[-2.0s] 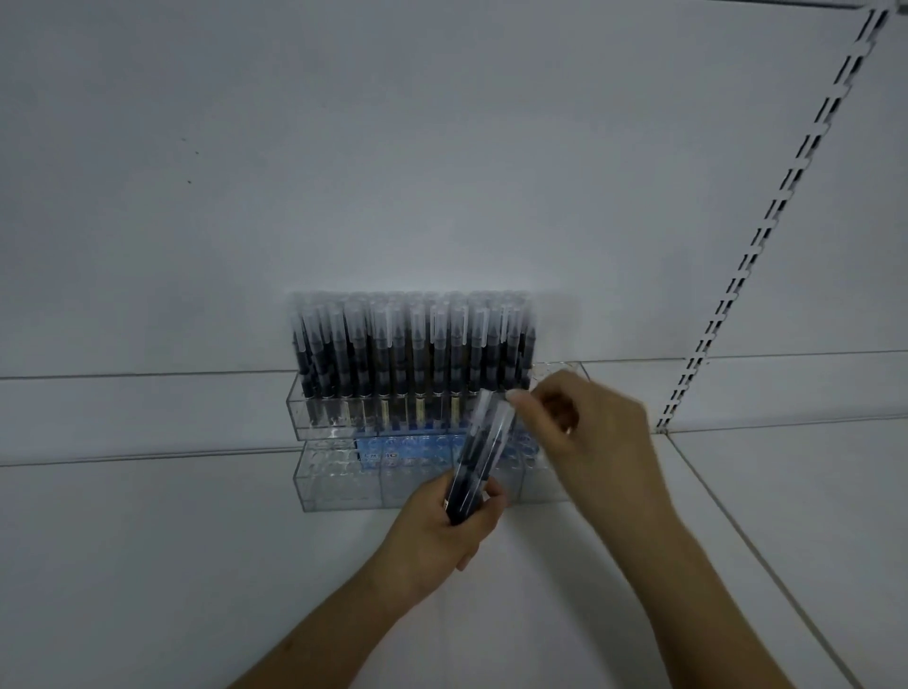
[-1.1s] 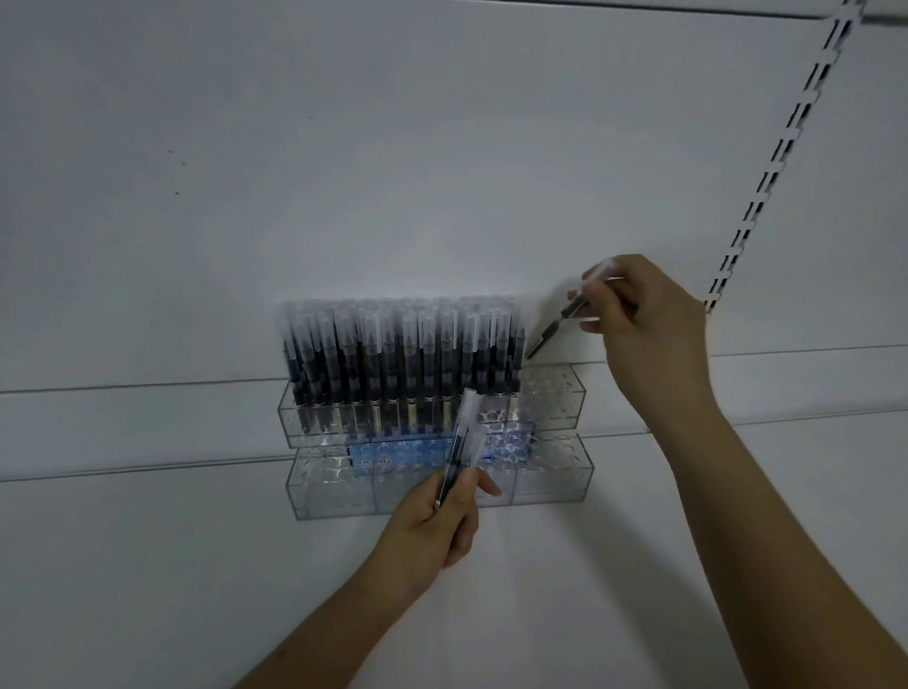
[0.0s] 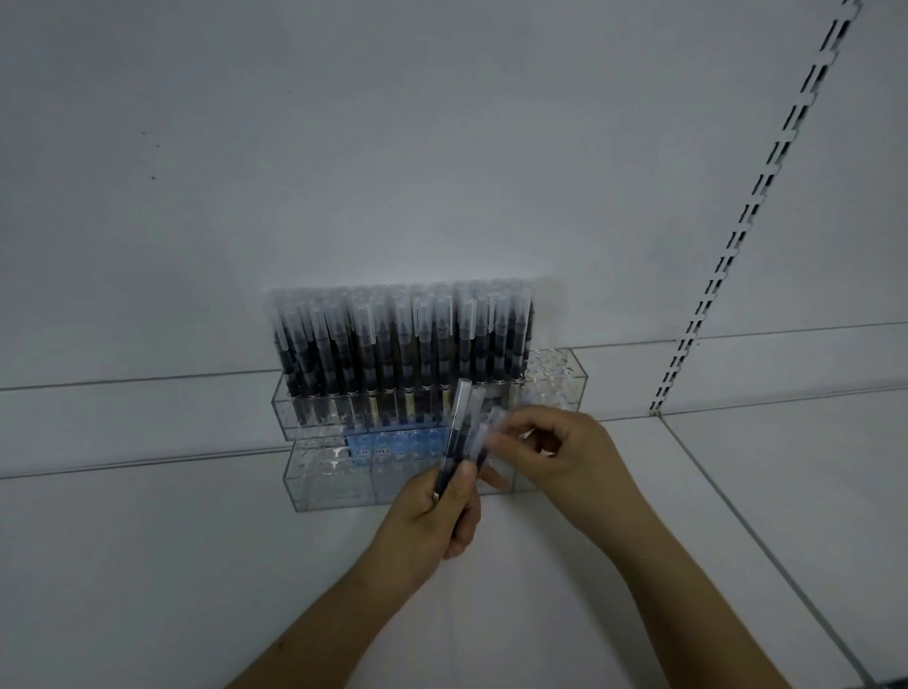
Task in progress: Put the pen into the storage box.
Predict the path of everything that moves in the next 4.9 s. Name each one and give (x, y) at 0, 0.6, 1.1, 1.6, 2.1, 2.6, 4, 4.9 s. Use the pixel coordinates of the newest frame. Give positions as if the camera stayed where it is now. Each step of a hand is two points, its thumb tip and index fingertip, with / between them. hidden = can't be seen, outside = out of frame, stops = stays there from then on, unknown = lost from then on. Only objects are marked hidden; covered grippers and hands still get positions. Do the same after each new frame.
black pen with clear cap: (480, 455) (563, 303) (535, 334) hidden hidden hidden hidden hidden
black pen with clear cap: hidden hidden hidden (511, 422) (547, 334) (533, 341) hidden hidden
black pen with clear cap: hidden hidden hidden hidden hidden hidden (462, 442) (599, 310)
left hand: (473, 456)/(490, 507) (471, 461)/(498, 484) (469, 459)/(499, 482) (473, 461)/(502, 485) (473, 461)/(500, 486) (474, 463)/(501, 486) (476, 462)/(505, 493) (519, 522)/(534, 519)
right hand: (487, 436)/(489, 441) (587, 267)/(580, 271) (539, 320)/(550, 333) (542, 362)/(528, 372) (563, 293)/(558, 306) (530, 343)/(540, 359) (553, 292)/(563, 321) (626, 280)/(608, 288)

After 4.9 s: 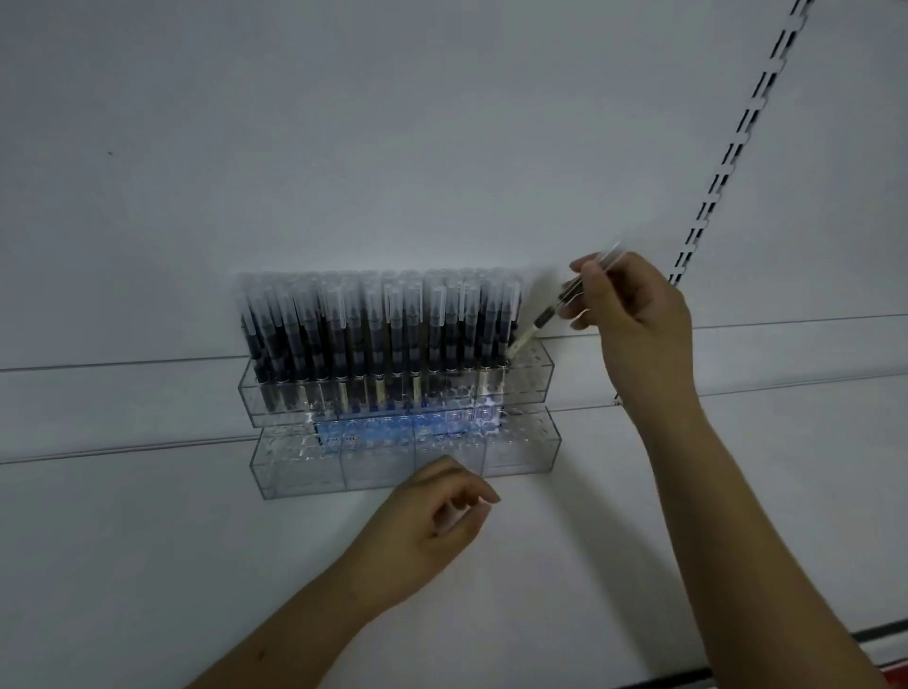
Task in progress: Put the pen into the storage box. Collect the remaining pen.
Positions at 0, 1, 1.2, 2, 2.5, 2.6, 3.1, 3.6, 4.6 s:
left hand: (486, 504)/(500, 501) (445, 499)/(460, 477) (222, 499)/(238, 462) outside outside outside outside outside outside
right hand: (590, 271)/(574, 278) (341, 253)/(329, 270) outside unknown

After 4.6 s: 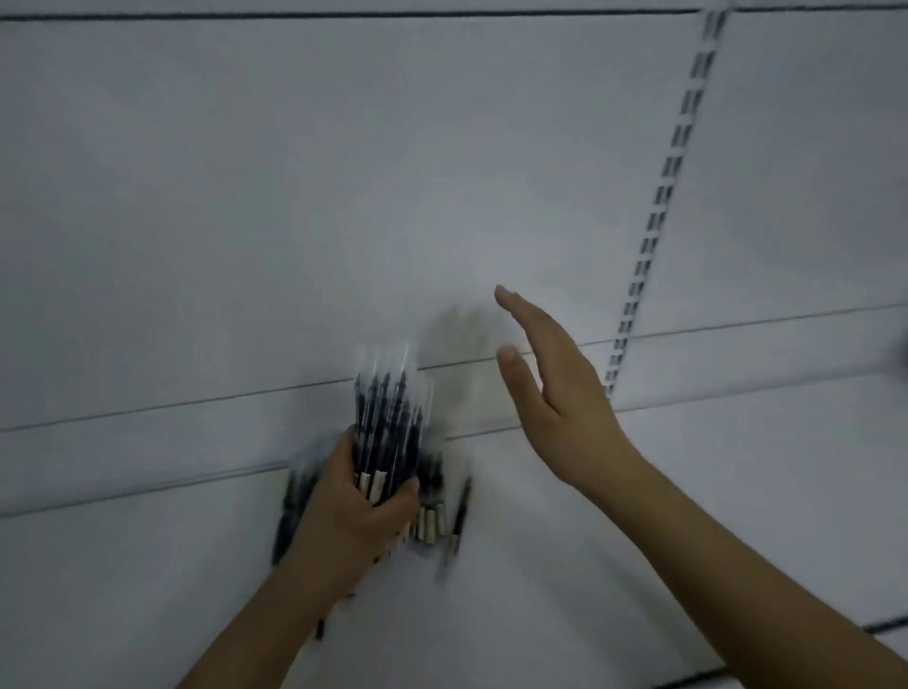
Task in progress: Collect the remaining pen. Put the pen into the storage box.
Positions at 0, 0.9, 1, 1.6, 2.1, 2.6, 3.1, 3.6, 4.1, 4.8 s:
large bunch of black pens: (386, 433) outside outside outside outside outside outside outside outside outside
left hand: (422, 482)/(406, 447) outside outside outside outside outside outside outside outside outside
right hand: (505, 345)/(502, 293) outside outside outside outside outside outside outside outside outside

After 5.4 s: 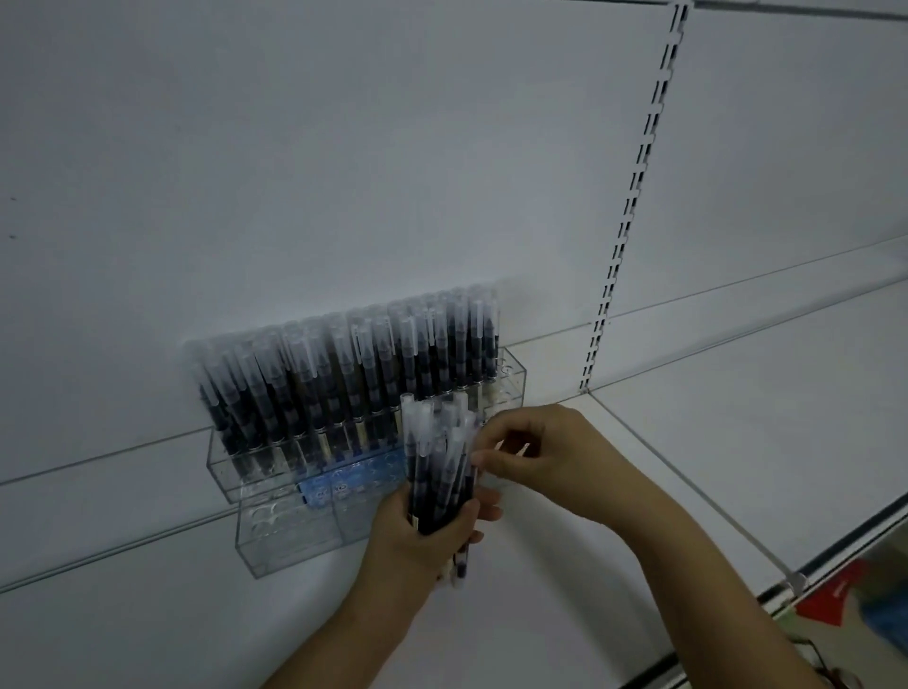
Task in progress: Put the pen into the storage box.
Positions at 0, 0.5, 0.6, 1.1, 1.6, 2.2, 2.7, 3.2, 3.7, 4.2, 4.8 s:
large bunch of black pens: (438, 473) (432, 470) (432, 470) (438, 472) (443, 477) (441, 476) (442, 474) (403, 478) (242, 534) (180, 532) (175, 540)
black pen with clear cap: (468, 490) (544, 294) (527, 305) (499, 339) hidden hidden hidden hidden hidden hidden hidden
black pen with clear cap: hidden hidden hidden hidden (483, 434) (522, 309) (506, 339) hidden hidden hidden hidden
left hand: (469, 498)/(474, 485) (460, 501)/(469, 488) (460, 501)/(469, 488) (464, 505)/(470, 490) (473, 503)/(480, 508) (468, 504)/(475, 500) (472, 502)/(476, 498) (445, 505)/(435, 508) (295, 556)/(271, 577) (231, 554)/(218, 565) (207, 549)/(205, 576)
right hand: (471, 458)/(475, 460) (561, 266)/(565, 266) (541, 277)/(548, 277) (507, 323)/(521, 331) (489, 412)/(491, 421) (526, 297)/(534, 300) (515, 352)/(524, 360) (423, 454)/(430, 446) (222, 497)/(236, 460) (272, 532)/(279, 528) (198, 538)/(208, 523)

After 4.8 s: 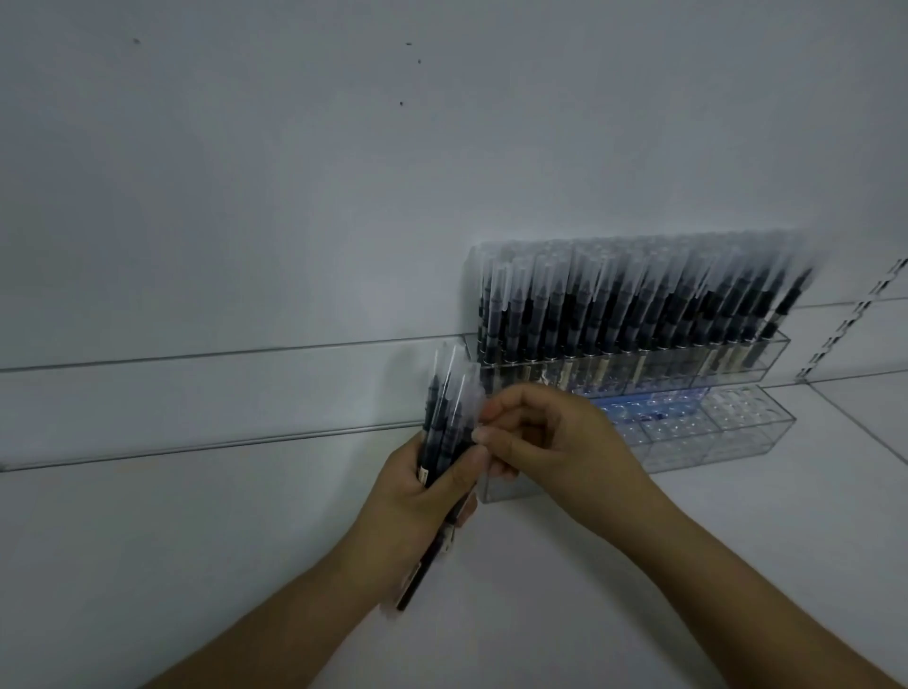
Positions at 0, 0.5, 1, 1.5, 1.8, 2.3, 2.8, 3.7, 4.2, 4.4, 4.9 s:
large bunch of black pens: (447, 430) (429, 423) (427, 420) (439, 427) (443, 430) (436, 429) (434, 426) (409, 419) (409, 418) (411, 418) (420, 426)
black pen with clear cap: (465, 448) (519, 393) (534, 361) (524, 360) (519, 366) (520, 372) (496, 403) stops
black pen with clear cap: hidden hidden hidden hidden hidden hidden hidden (533, 370) (504, 404) stops
left hand: (481, 446)/(469, 470) (461, 427)/(456, 465) (463, 425)/(456, 462) (472, 430)/(474, 464) (475, 435)/(476, 457) (472, 432)/(472, 447) (466, 426)/(468, 459) (449, 423)/(451, 431) (450, 423)/(450, 434) (452, 424)/(452, 434) (465, 432)/(462, 441)
right hand: (475, 433)/(479, 422) (559, 328)/(552, 316) (556, 306)/(548, 290) (540, 298)/(529, 290) (535, 304)/(524, 295) (532, 322)/(521, 311) (481, 350)/(495, 347) (560, 312)/(560, 322) (504, 375)/(512, 372) (503, 376)/(513, 375) (494, 389)/(518, 398)

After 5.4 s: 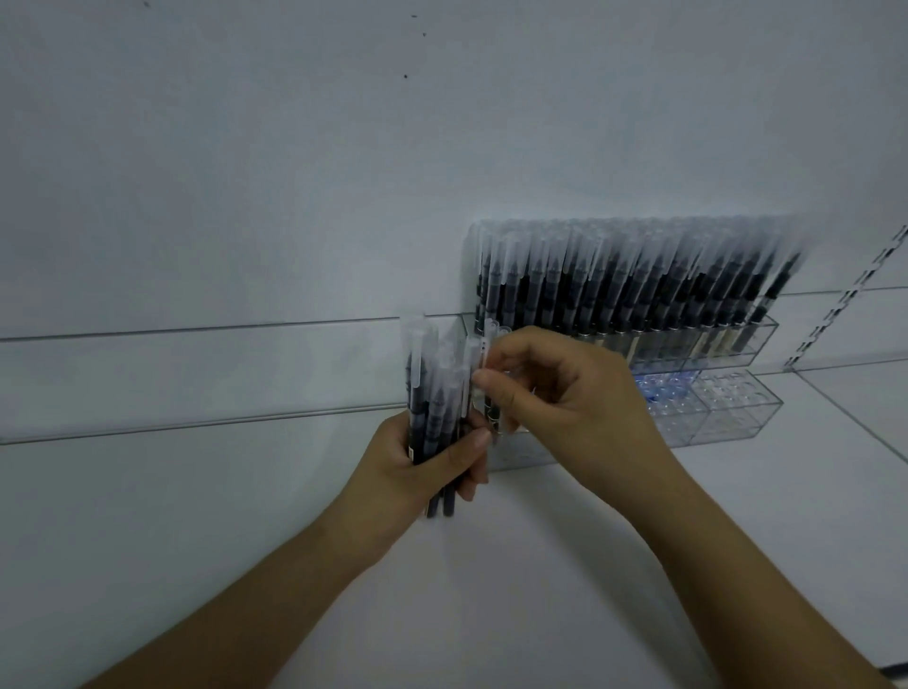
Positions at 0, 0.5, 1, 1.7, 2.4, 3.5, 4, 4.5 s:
large bunch of black pens: (438, 412) (414, 400) (418, 401) (453, 431) (438, 410) (460, 426) (458, 411) (449, 406)
black pen with clear cap: (464, 412) (555, 338) (502, 396) stops
black pen with clear cap: hidden hidden hidden (490, 429) (540, 341) (527, 364) stops
black pen with clear cap: hidden hidden hidden hidden hidden (480, 439) (610, 344) (546, 364)
left hand: (487, 429)/(482, 453) (458, 408)/(459, 416) (462, 408)/(457, 415) (503, 458)/(484, 490) (482, 432)/(473, 454) (513, 468)/(479, 483) (498, 436)/(479, 473) (487, 433)/(476, 457)
right hand: (478, 377)/(478, 369) (593, 294)/(589, 294) (503, 369)/(511, 373) (504, 401)/(503, 403) (559, 306)/(556, 309) (482, 419)/(500, 416) (685, 291)/(681, 303) (570, 318)/(570, 319)

